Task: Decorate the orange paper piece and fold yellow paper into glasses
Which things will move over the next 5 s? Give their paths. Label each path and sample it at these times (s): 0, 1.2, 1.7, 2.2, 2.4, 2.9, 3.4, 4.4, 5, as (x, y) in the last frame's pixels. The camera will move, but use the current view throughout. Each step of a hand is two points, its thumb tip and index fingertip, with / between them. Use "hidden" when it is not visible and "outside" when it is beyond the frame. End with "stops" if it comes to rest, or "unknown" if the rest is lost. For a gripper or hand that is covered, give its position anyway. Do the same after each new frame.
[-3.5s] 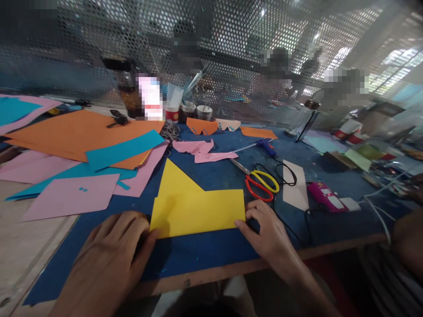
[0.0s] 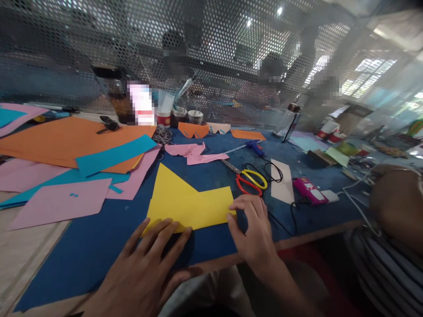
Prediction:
left hand: (189, 270)/(192, 232) (185, 262)/(191, 232) (185, 258)/(191, 232) (185, 253)/(191, 231) (188, 240)/(190, 228) (190, 224)/(189, 225) (181, 225)/(186, 216) (160, 230)/(170, 220) (142, 232)/(163, 219)
right hand: (232, 214)/(229, 212) (223, 225)/(214, 211) (236, 224)/(226, 212) (246, 219)/(234, 212) (237, 222)/(227, 225) stops

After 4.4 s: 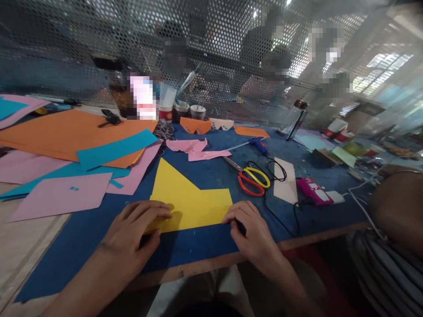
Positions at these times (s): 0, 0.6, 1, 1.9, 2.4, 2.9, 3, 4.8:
yellow paper sheet: (186, 201) (186, 202) (186, 201) (186, 201) (185, 202) (184, 200) (185, 200) (180, 207)
left hand: (159, 226)/(170, 217) (141, 228)/(162, 216) (175, 221)/(174, 215) (169, 222)/(175, 216) (155, 226)/(168, 220) (147, 227)/(167, 223) (146, 227)/(168, 223) unknown
right hand: (237, 223)/(225, 224) (237, 222)/(226, 224) (217, 221)/(210, 221) (217, 224)/(208, 214) (235, 224)/(219, 216) stops

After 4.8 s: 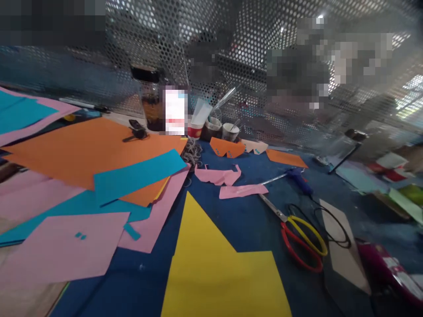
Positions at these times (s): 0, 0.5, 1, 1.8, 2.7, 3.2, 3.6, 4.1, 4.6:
yellow paper sheet: (215, 277) (215, 277) (215, 277) (219, 277) (214, 268) (216, 265) (217, 264) (215, 265) (219, 255)

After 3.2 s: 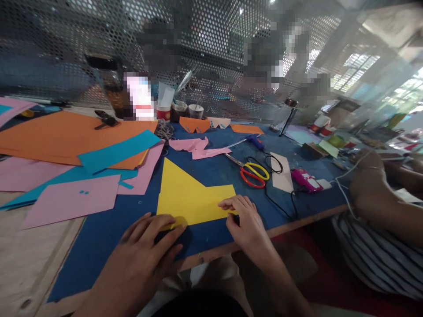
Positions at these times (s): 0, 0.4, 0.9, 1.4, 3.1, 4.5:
yellow paper sheet: (190, 199) (191, 198) (190, 198) (194, 196) (195, 207) (175, 210)
left hand: (177, 242)/(186, 227) (175, 243)/(185, 227) (169, 240)/(179, 221) (173, 207)/(180, 185) unknown
right hand: (234, 217)/(220, 208) (243, 216)/(227, 206) (237, 208)/(225, 203) (215, 204)/(211, 180) (221, 144)/(210, 143) (195, 163)/(190, 162)

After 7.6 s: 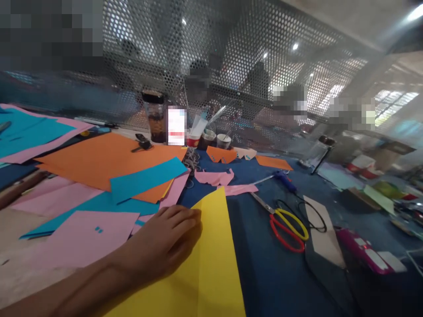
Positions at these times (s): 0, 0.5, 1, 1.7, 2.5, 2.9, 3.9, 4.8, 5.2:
yellow paper sheet: (202, 269) (192, 267) (190, 275) (201, 265) (199, 267) (201, 266) (201, 267) (193, 262) (186, 257)
left hand: (192, 236)/(204, 225) (193, 234)/(204, 224) (191, 234)/(204, 224) (186, 237)/(205, 212) (187, 236)/(205, 211) (185, 236)/(205, 211) (188, 236)/(205, 211) (195, 205)/(196, 185) (198, 198)/(194, 190)

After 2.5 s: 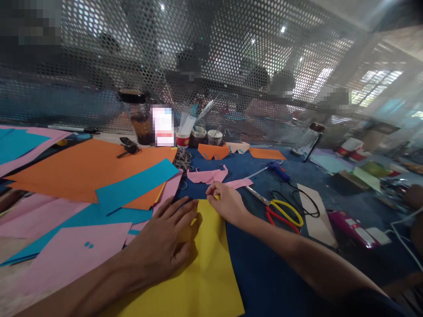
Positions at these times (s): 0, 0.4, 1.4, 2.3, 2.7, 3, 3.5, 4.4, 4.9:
yellow paper sheet: (200, 269) (201, 268) (201, 269) (191, 268) (183, 265) (172, 267) (174, 262) (211, 233) (221, 235)
left hand: (184, 240)/(201, 213) (183, 240)/(201, 213) (186, 240)/(201, 213) (188, 209)/(188, 188) (190, 202)/(186, 194) (188, 202)/(179, 196) (184, 201)/(178, 192) (181, 198)/(177, 193) (187, 227)/(196, 224)
right hand: (211, 197)/(208, 195) (211, 193)/(212, 189) (219, 200)/(215, 193) (212, 191)/(215, 186) (209, 194)/(204, 199) (189, 222)/(196, 222) (189, 219)/(193, 222) (212, 196)/(209, 199) (210, 201)/(207, 203)

